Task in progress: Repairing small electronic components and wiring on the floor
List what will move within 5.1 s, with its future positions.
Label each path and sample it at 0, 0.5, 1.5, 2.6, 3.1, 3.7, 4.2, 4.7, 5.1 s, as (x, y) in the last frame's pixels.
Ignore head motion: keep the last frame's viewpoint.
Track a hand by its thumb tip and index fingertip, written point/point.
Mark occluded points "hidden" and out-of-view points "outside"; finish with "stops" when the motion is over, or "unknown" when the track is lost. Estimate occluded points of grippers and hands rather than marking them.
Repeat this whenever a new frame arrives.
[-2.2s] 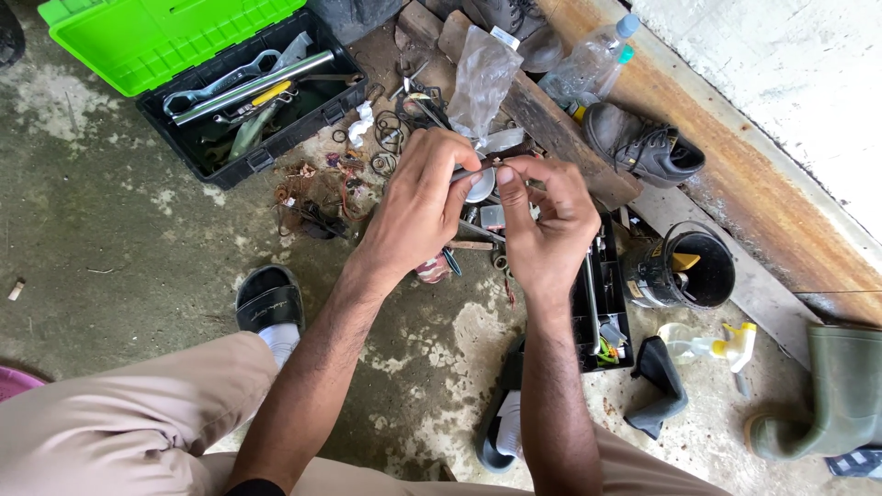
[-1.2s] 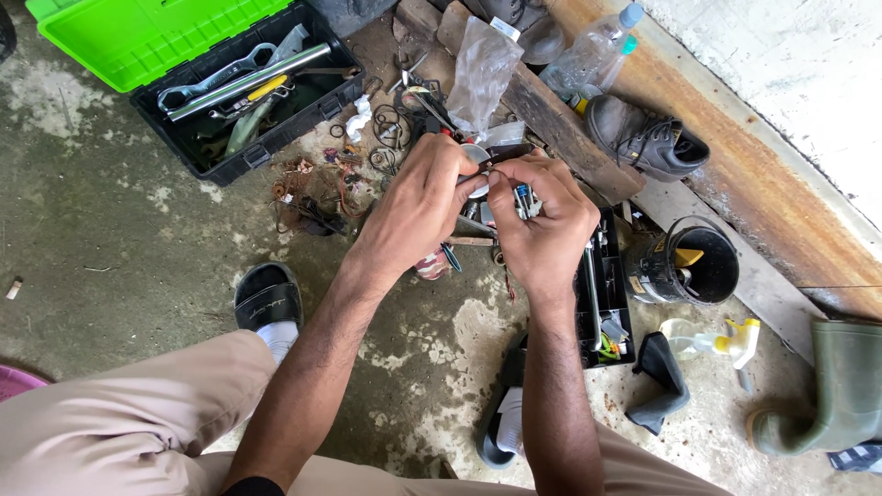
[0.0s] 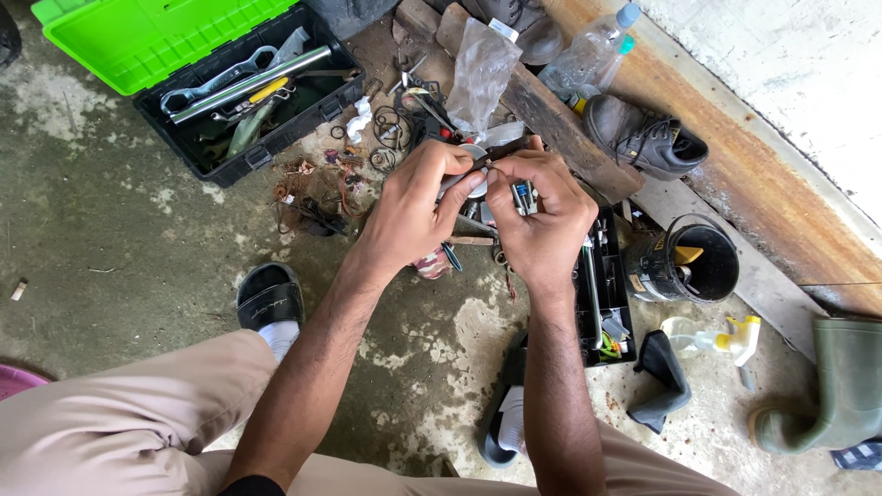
left hand: (479, 179)/(464, 173) (473, 174)/(456, 169) (475, 177)/(467, 166) (468, 170)/(464, 169) (470, 173)/(466, 167) (474, 175)/(467, 169) (469, 173)/(465, 170) (466, 170)/(465, 172) (465, 165)/(467, 171)

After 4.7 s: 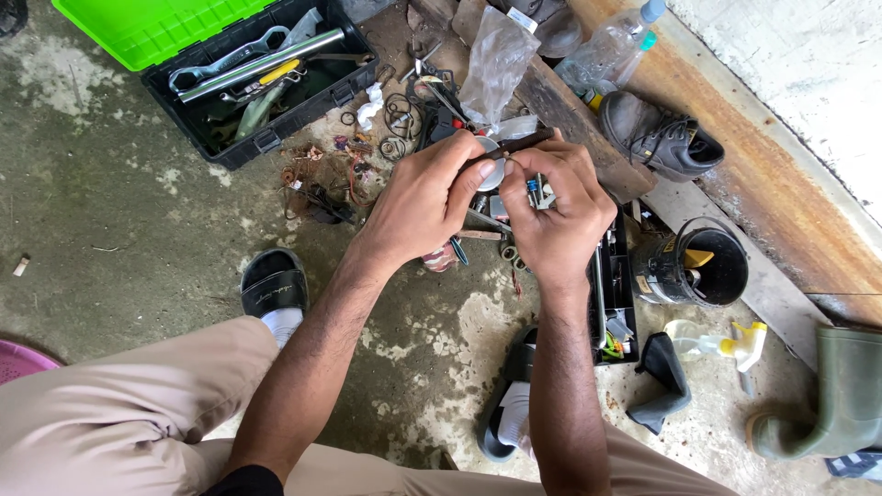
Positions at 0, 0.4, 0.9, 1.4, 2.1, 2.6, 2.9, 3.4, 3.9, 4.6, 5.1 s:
left hand: (486, 165)/(484, 167) (486, 159)/(486, 166) (483, 158)/(486, 166) (481, 156)/(490, 171) (486, 164)/(493, 166) (491, 159)/(499, 181) (487, 160)/(493, 178) (486, 155)/(488, 182) (491, 159)/(492, 183) stops

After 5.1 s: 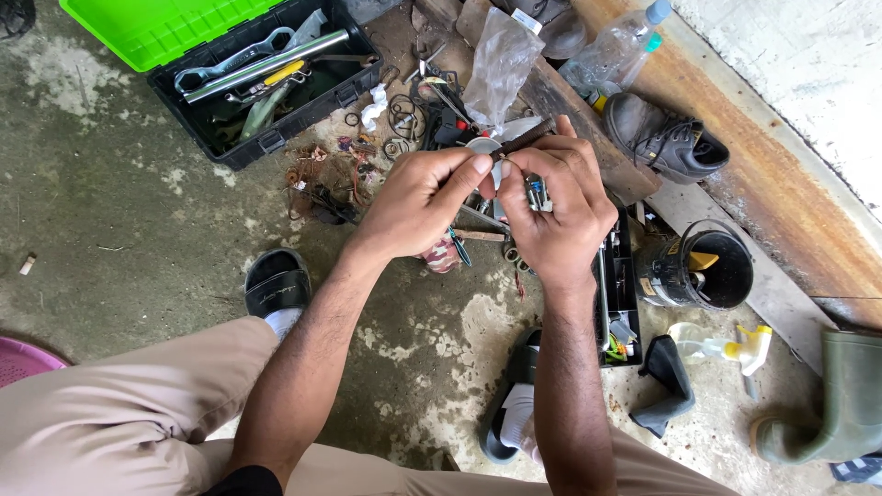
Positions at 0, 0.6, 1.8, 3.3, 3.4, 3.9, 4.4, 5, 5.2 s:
left hand: (486, 149)/(494, 191) (485, 154)/(492, 199) (492, 160)/(490, 162) (488, 163)/(493, 155) (486, 159)/(491, 151) (481, 159)/(483, 154) (470, 155)/(478, 175) (479, 154)/(488, 158) (482, 159)/(487, 156)

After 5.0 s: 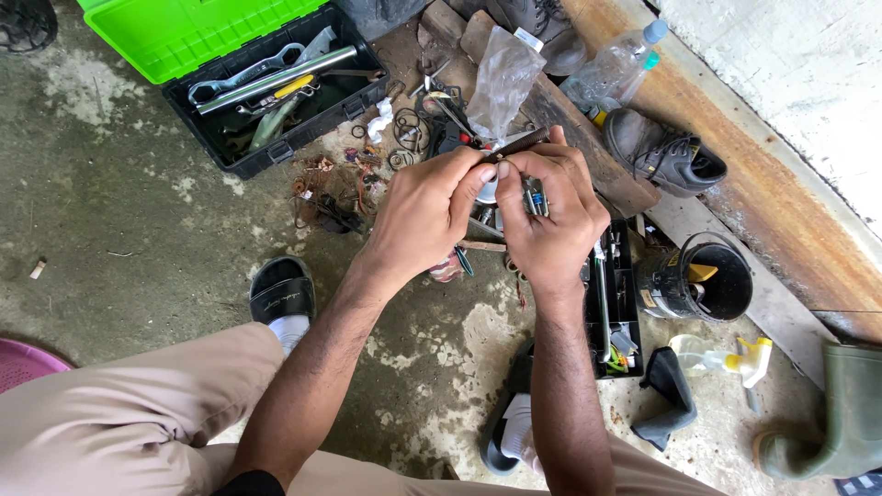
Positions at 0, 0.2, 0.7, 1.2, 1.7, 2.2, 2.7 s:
left hand: (483, 165)/(492, 169) (485, 170)/(490, 167) (479, 169)/(488, 171) (477, 167)/(495, 182) (473, 164)/(493, 189) (477, 167)/(496, 181) (479, 168)/(495, 190)

